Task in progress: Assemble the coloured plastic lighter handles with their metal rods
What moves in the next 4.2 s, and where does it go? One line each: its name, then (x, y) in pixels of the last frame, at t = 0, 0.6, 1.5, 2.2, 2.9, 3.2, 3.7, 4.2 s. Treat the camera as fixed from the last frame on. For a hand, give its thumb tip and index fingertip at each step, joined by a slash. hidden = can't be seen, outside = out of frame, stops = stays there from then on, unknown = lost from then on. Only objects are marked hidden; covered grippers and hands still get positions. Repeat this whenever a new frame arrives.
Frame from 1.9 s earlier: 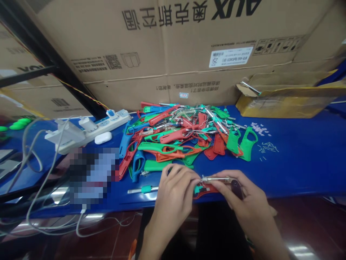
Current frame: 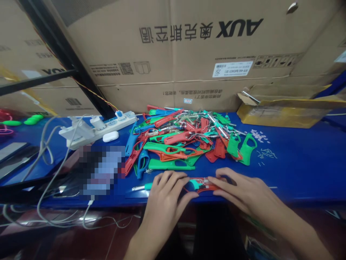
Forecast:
red lighter body with metal rod: (195, 185) (191, 185) (193, 183) (189, 190) (189, 190) (189, 190) (189, 190) (193, 189)
red plastic handle cover: (174, 156) (174, 156) (174, 156) (174, 156) (169, 151) (174, 149) (211, 199) (208, 182)
purple-handled screwdriver: (229, 181) hidden hidden hidden (241, 131) (235, 129) (260, 246) (245, 190)
left hand: (196, 193)/(192, 182) (175, 183)/(178, 180) (175, 184)/(180, 176) (178, 191)/(177, 170) (164, 167)/(164, 156) (172, 149)/(171, 145) (225, 229)/(214, 189) (180, 187)/(184, 177)
right hand: (218, 192)/(207, 182) (214, 192)/(202, 186) (212, 188)/(203, 183) (202, 159)/(196, 154) (222, 128)/(220, 128) (223, 122)/(226, 118) (226, 235)/(216, 204) (224, 189)/(217, 177)

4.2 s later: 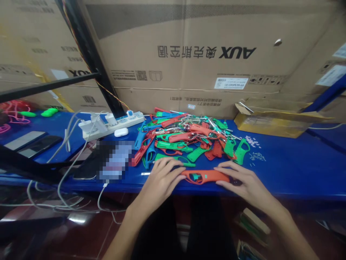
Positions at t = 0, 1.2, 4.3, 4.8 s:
red lighter body with metal rod: (194, 177) (191, 174) (187, 165) (197, 156)
red plastic handle cover: (205, 176) (200, 175) (195, 180) (203, 174)
purple-handled screwdriver: (236, 182) hidden hidden (217, 197)
left hand: (182, 176)/(186, 169) (178, 173)/(183, 170) (179, 145)/(186, 161) (201, 152)/(206, 154)

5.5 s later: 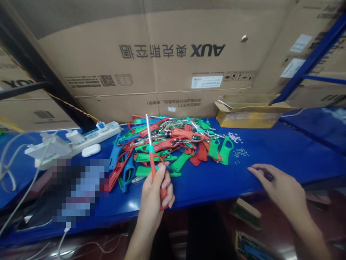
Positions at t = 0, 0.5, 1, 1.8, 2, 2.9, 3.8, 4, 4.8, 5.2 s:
red lighter body with metal rod: (156, 169) (160, 166) (150, 164) (150, 161) (150, 161) (147, 160) stops
red plastic handle cover: (162, 188) (166, 189) (157, 182) (156, 181) (156, 181) (152, 179) stops
purple-handled screwdriver: (268, 175) (252, 164) (185, 199) hidden hidden (199, 175) (189, 176) stops
left hand: (167, 163)/(171, 164) (170, 165)/(173, 165) (149, 158)/(160, 160) (151, 162)/(161, 173) (149, 162)/(160, 169) (150, 161)/(156, 165) (149, 162)/(155, 168) stops
right hand: (251, 166)/(253, 168) (240, 158)/(240, 162) (177, 194)/(175, 198) (166, 191)/(166, 197) (166, 192)/(166, 196) (209, 157)/(196, 164) (199, 164)/(192, 170) (199, 164)/(191, 170) (201, 166)/(193, 171) (201, 168)/(192, 172)

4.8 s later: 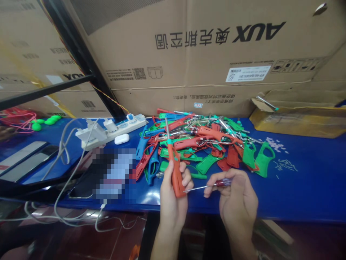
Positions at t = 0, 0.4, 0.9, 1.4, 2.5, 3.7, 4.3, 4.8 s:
purple-handled screwdriver: (221, 183) (221, 185) (221, 186) (223, 186) (220, 183) (217, 178) (213, 182) (213, 178)
left hand: (175, 160)/(182, 166) (176, 159)/(182, 166) (178, 159)/(183, 166) (178, 159)/(184, 165) (176, 159)/(181, 165) (174, 160)/(178, 165) (173, 159)/(175, 163) (176, 160)/(179, 166)
right hand: (238, 174)/(226, 177) (238, 177)/(226, 179) (236, 178)/(225, 178) (240, 178)/(227, 179) (227, 179)/(223, 177) (221, 174)/(214, 166) (218, 176)/(211, 167) (217, 176)/(216, 161)

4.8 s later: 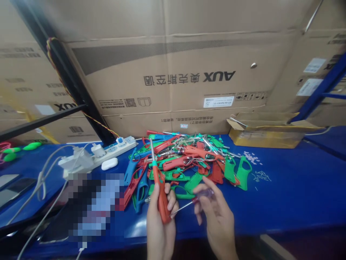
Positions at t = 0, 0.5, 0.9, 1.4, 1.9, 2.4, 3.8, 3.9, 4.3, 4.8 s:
purple-handled screwdriver: (199, 197) (198, 202) (197, 203) (199, 202) (198, 206) (197, 204) (197, 209) (196, 205) (195, 209) (195, 213)
right hand: (202, 195)/(200, 179) (210, 199)/(205, 181) (209, 202)/(206, 183) (202, 202)/(203, 186) (210, 205)/(203, 190) (208, 204)/(208, 185) (205, 210)/(202, 195) (207, 208)/(205, 187) (200, 209)/(199, 202) (199, 211)/(199, 212)

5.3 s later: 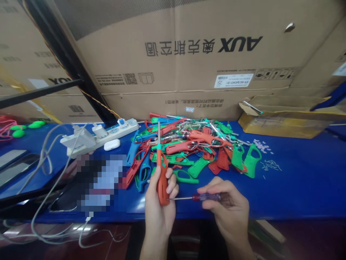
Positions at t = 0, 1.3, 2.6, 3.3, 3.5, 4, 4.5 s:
red lighter body with metal rod: (161, 162) (183, 167) (223, 163) (212, 168) (210, 169) (212, 168) (213, 165)
red plastic handle cover: (163, 186) (191, 182) (231, 175) (220, 172) (219, 174) (219, 173) (223, 173)
purple-handled screwdriver: (200, 198) (215, 179) (214, 178) (206, 178) (204, 179) (206, 179) (209, 178)
left hand: (165, 167)/(167, 173) (192, 176)/(193, 166) (194, 179)/(207, 179) (200, 176)/(196, 204) (199, 174)/(196, 203) (199, 173)/(199, 198) (200, 174)/(201, 195)
right hand: (199, 200)/(208, 193) (217, 179)/(219, 169) (222, 174)/(221, 167) (215, 170)/(214, 174) (216, 170)/(214, 176) (219, 171)/(215, 174) (213, 167)/(216, 179)

